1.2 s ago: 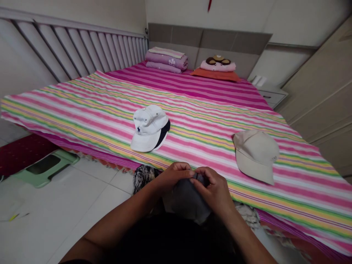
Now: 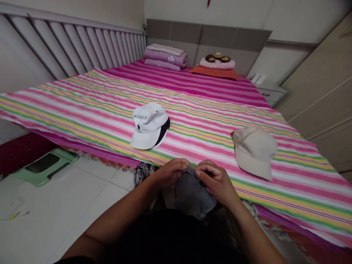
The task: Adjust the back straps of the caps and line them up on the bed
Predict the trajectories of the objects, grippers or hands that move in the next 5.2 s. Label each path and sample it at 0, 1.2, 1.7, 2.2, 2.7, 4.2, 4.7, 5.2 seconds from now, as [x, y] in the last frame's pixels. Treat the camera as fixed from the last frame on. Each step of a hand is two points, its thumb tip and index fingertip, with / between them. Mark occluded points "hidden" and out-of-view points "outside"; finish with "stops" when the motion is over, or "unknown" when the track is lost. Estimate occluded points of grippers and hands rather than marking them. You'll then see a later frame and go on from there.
left hand: [188, 167]/[185, 170] [196, 172]/[193, 171] [195, 173]/[191, 171] [195, 179]/[192, 175] [195, 175]/[192, 173] [197, 175]/[195, 175] [196, 172]/[194, 171] [196, 171]/[195, 172]
right hand: [196, 170]/[195, 173] [204, 163]/[206, 162] [202, 166]/[203, 166] [202, 162]/[203, 164] [201, 168]/[203, 168] [201, 172]/[203, 175] [199, 173]/[195, 171] [208, 188]/[203, 186]

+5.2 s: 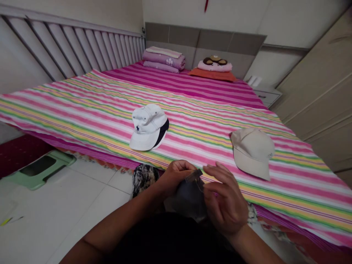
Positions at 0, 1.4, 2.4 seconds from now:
gray baseball cap with white lettering: [189, 197] [195, 205] [192, 202]
left hand: [196, 172]/[194, 173] [197, 180]/[191, 176] [187, 179]/[182, 175]
right hand: [207, 188]/[202, 186] [198, 179]/[199, 167] [196, 178]/[196, 172]

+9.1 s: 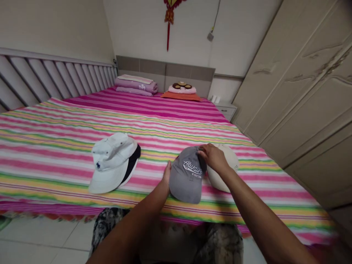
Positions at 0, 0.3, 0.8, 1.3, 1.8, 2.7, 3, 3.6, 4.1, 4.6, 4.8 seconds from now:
gray baseball cap with white lettering: [188, 173] [187, 172] [191, 155] [190, 165] [192, 165] [192, 166] [188, 168] stops
white baseball cap: [112, 161] [112, 161] [112, 161] [112, 161] [112, 161] [112, 161] [112, 161] [112, 161] [109, 159] [104, 158] [100, 156]
left hand: [171, 159]/[181, 160] [173, 162]/[181, 162] [176, 146]/[182, 146] [182, 161]/[182, 160] [181, 162]/[177, 157] [181, 174]/[180, 165] [171, 183]/[168, 173] [105, 188]/[105, 187] [101, 183]/[97, 175] [88, 186]/[87, 191] [84, 180]/[81, 178]
right hand: [201, 150]/[201, 150] [206, 175]/[210, 184] [207, 159]/[205, 157] unknown

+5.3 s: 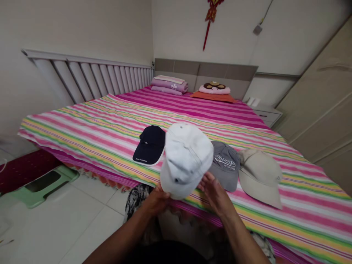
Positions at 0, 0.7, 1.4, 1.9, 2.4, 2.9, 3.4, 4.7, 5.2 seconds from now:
white baseball cap: [186, 159] [196, 200] [196, 218] [196, 221] [195, 225] [194, 226] stops
left hand: [171, 195]/[173, 180] [169, 195]/[179, 184] [177, 186]/[180, 183] [191, 184]/[190, 186] [195, 188]/[195, 191] [197, 190]/[197, 194] stops
right hand: [213, 178]/[201, 171] [226, 192]/[211, 190] [233, 204]/[215, 200] [237, 208]/[231, 209] [240, 197]/[236, 201] [221, 193]/[223, 200] [212, 195]/[211, 199] [209, 193]/[211, 203] [207, 192]/[209, 202]

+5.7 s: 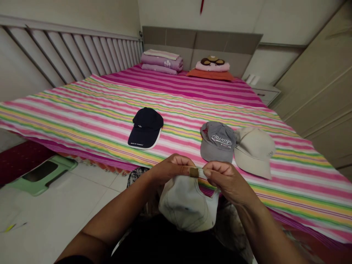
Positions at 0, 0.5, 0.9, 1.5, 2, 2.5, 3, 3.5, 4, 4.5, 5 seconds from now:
white baseball cap: [188, 201] [186, 201] [187, 200] [185, 200] [184, 202] [184, 204] [185, 205] [185, 205] [184, 204] [184, 203] [180, 202]
left hand: [194, 170]/[195, 172] [195, 170]/[194, 174] [194, 168]/[191, 166] [193, 176]/[191, 167] [193, 174]/[192, 166] [193, 171]/[191, 165] [193, 172]/[190, 160] [190, 172]/[186, 155] [189, 172]/[186, 156] [186, 166]/[186, 169] [182, 169]/[181, 170]
right hand: [203, 170]/[205, 178] [202, 170]/[205, 178] [201, 166]/[203, 174] [200, 168]/[201, 176] [195, 170]/[199, 179] [196, 169]/[197, 177] [195, 171]/[198, 176] [194, 172]/[196, 179] [193, 172]/[195, 179] [193, 171]/[195, 176] [198, 177]/[198, 188]

